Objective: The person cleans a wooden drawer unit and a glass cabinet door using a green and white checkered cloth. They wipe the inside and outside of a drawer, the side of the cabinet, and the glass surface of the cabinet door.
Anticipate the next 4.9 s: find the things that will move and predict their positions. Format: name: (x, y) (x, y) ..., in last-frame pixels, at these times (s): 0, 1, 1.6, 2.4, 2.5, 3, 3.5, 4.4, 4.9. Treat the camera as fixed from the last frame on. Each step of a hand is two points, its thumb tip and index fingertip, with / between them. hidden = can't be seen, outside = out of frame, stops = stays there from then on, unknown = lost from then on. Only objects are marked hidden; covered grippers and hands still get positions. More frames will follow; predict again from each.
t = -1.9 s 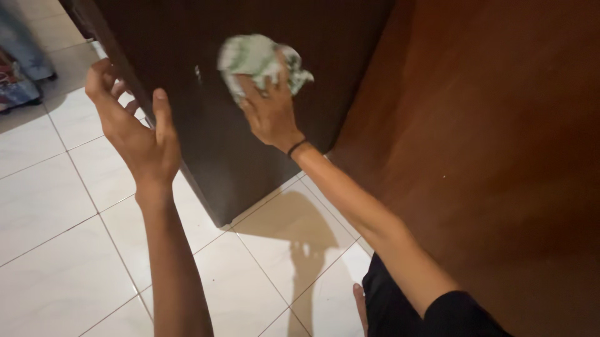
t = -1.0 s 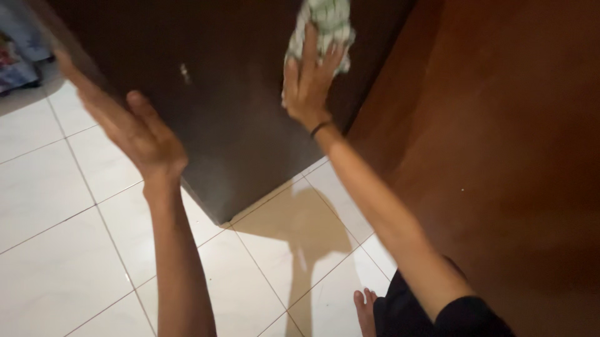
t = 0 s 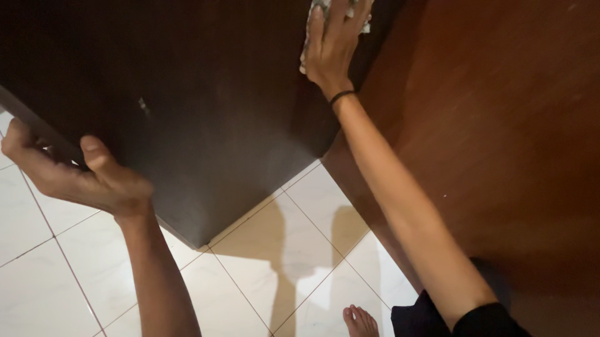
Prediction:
green and white checkered cloth: (336, 19) (373, 35) (361, 17) outside outside outside (205, 107) (108, 7) (188, 183)
left hand: (91, 141)/(42, 116) (79, 137)/(11, 137) (88, 137)/(15, 139) (54, 131)/(42, 134) (73, 132)/(25, 118) (113, 147)/(73, 122) (85, 151)/(33, 138) (13, 160)/(39, 150) (25, 159)/(64, 170)
right hand: (318, 10)/outside (364, 24)/(383, 13) outside outside (262, 17)/outside (233, 3)/outside (192, 138)/(178, 111) (94, 75)/(29, 45) (192, 205)/(188, 198)

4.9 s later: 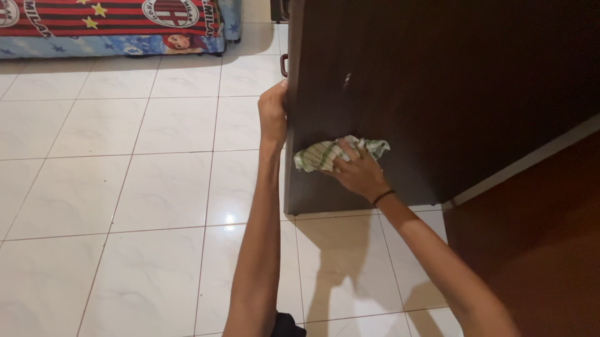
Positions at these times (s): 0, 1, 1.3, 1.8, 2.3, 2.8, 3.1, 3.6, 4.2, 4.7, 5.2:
green and white checkered cloth: (336, 154) (338, 140) (458, 61) (410, 141) (449, 100) (462, 97) (479, 97) (497, 81) (550, 60) (545, 97) (541, 95)
left hand: (281, 82)/(291, 100) (273, 76)/(293, 88) (272, 78)/(282, 92) (289, 74)/(295, 90) (325, 68)/(320, 55) (332, 78)/(315, 37) (334, 79)/(317, 36) (357, 87)/(364, 67) (389, 111)/(393, 86) (380, 111)/(385, 85) (378, 110)/(387, 82)
right hand: (328, 173)/(329, 166) (323, 160)/(320, 154) (413, 84)/(425, 60) (384, 160)/(388, 140) (421, 130)/(427, 101) (432, 130)/(439, 95) (449, 130)/(458, 93) (457, 100)/(485, 63) (504, 80)/(529, 50) (515, 106)/(549, 80) (517, 95)/(569, 68)

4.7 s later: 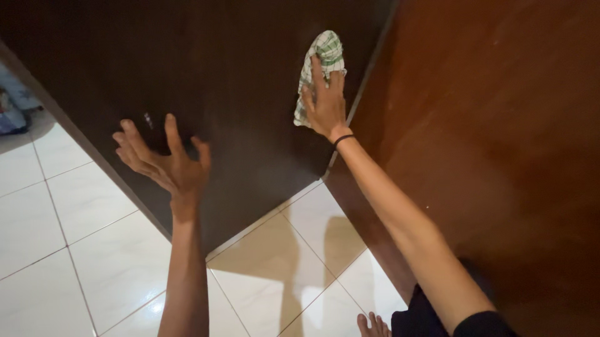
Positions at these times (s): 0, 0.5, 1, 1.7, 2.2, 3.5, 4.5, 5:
green and white checkered cloth: (321, 73) (318, 72) (354, 18) (339, 120) (338, 113) (320, 76) (298, 135) (265, 135)
left hand: (188, 142)/(169, 118) (186, 142)/(168, 115) (188, 137)/(169, 116) (178, 142)/(158, 119) (187, 140)/(154, 117) (189, 140)/(158, 113) (89, 149)/(9, 141) (93, 150)/(13, 147)
right hand: (305, 88)/(316, 58) (303, 78)/(322, 44) (337, 24)/outside (341, 135)/(328, 118) (335, 129)/(333, 105) (304, 92)/(316, 66) (279, 144)/(300, 121) (248, 164)/(250, 146)

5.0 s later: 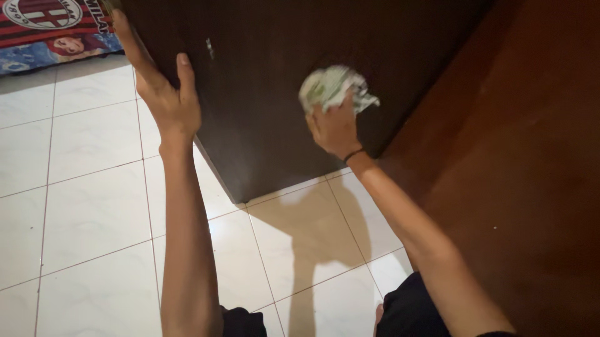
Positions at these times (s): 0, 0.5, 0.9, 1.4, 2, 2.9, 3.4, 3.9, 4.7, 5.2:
green and white checkered cloth: (335, 91) (308, 98) (267, 121) (249, 104) (237, 146) (264, 68) (323, 100) (328, 98) (391, 77) (269, 146)
left hand: (181, 58)/(121, 33) (181, 51)/(126, 25) (190, 54)/(154, 31) (200, 58)/(185, 48) (190, 62)/(155, 27) (187, 60)/(144, 28) (193, 71)/(111, 32) (188, 62)/(101, 29) (202, 71)/(138, 61) (196, 73)/(148, 53)
right hand: (310, 117)/(316, 100) (300, 121)/(300, 108) (263, 138)/(265, 119) (243, 131)/(240, 122) (236, 165)/(231, 158) (260, 83)/(265, 49) (322, 106)/(324, 85) (330, 106)/(334, 87) (382, 79)/(411, 54) (259, 165)/(258, 159)

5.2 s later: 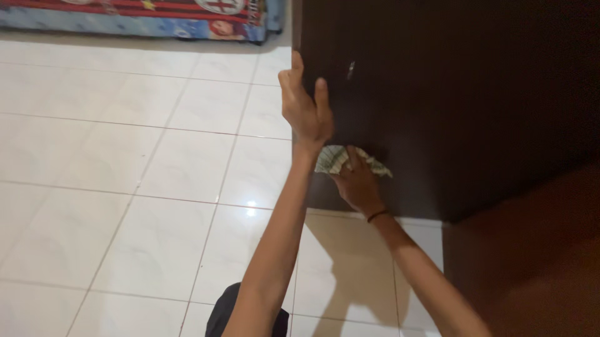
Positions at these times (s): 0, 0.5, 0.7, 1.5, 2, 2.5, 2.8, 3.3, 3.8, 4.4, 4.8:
green and white checkered cloth: (347, 162) (566, 124) (577, 102) (543, 74) (350, 137) (371, 84) (372, 153) (461, 158) (504, 144) (551, 117) (575, 126)
left hand: (322, 80)/(294, 53) (327, 81)/(316, 53) (331, 96)/(314, 58) (324, 88)/(308, 60) (275, 71)/(278, 55) (294, 66)/(294, 56) (318, 75)/(304, 44) (305, 62)/(279, 40) unknown
right hand: (331, 176)/(332, 170) (560, 112)/outside (582, 89)/outside (518, 77)/(559, 56) (325, 147)/(325, 138) (363, 87)/(372, 71) (361, 163)/(359, 160) (455, 149)/(466, 136) (485, 149)/(538, 123) (545, 130)/(579, 89) (574, 143)/(587, 104)

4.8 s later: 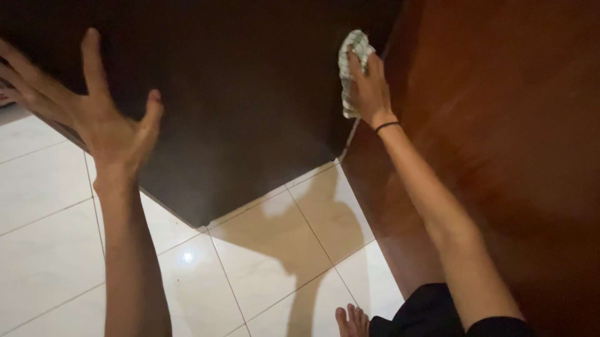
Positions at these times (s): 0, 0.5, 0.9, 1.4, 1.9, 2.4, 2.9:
green and white checkered cloth: (354, 70) (339, 127) (345, 132) (334, 168) (327, 168) (307, 156) (314, 153)
left hand: (141, 113)/(95, 74) (143, 111)/(86, 61) (132, 109)/(79, 68) (127, 121)/(88, 99) (119, 130)/(90, 113) (136, 137)/(88, 101) (131, 137)/(73, 109)
right hand: (362, 83)/(350, 51) (335, 129)/(353, 100) (340, 141)/(355, 112) (332, 169)/(347, 146) (324, 164)/(345, 152) (307, 150)/(324, 138) (312, 144)/(328, 138)

